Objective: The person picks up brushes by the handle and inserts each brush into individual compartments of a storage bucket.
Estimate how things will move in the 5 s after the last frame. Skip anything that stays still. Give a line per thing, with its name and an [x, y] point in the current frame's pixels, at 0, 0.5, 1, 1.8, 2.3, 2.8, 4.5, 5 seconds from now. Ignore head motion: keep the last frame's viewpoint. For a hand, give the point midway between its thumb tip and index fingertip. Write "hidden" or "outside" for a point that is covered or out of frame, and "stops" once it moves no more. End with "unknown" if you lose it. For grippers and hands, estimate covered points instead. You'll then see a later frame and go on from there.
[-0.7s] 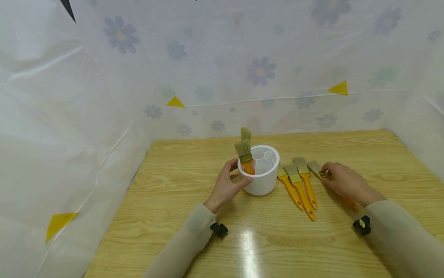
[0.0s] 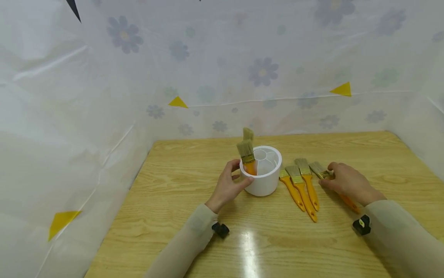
orange-handled paintbrush: [332, 184] [332, 184] [333, 183] [335, 181] [336, 180] [335, 177] [327, 168] [324, 167]
right hand: [325, 176] [327, 177] [327, 176] [329, 173] [329, 171] [327, 168] [322, 160] [319, 159]

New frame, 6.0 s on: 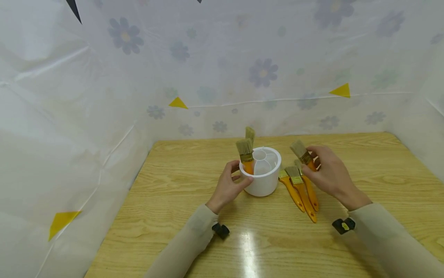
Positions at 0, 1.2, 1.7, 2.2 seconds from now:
orange-handled paintbrush: [312, 165] [302, 159] [298, 156] hidden
right hand: [307, 158] [297, 153] [293, 148] unknown

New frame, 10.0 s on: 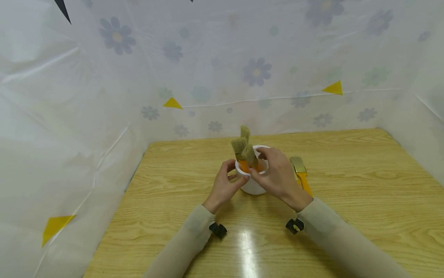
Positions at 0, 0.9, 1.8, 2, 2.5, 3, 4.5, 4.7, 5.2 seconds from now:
right hand: [255, 160] [264, 160] [277, 159] [279, 159] [286, 159] [294, 159] [305, 161] [305, 162] [304, 164]

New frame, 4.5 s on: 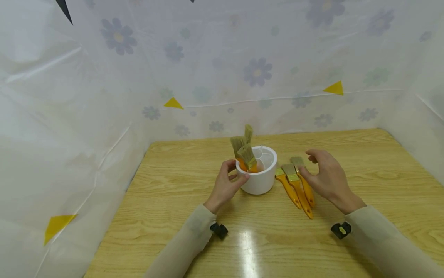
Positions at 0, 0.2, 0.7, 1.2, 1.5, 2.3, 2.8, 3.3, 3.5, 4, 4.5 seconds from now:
right hand: [306, 161] [306, 162] [304, 165] [305, 167] [305, 169] [303, 173] [303, 176] [304, 178] [306, 178] [310, 178] [313, 179]

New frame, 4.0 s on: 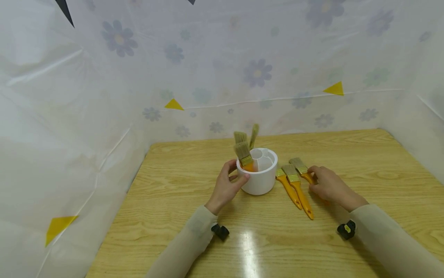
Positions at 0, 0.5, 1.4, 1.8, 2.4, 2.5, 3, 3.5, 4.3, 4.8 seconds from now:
orange-handled paintbrush: [310, 180] [314, 181] [319, 183] [320, 183] [321, 184] [320, 184] [322, 183] [323, 183] [324, 183] [324, 180]
right hand: [310, 179] [314, 179] [322, 184] [319, 183] [314, 177] [314, 177] [316, 178] [315, 179] [316, 176] [316, 172]

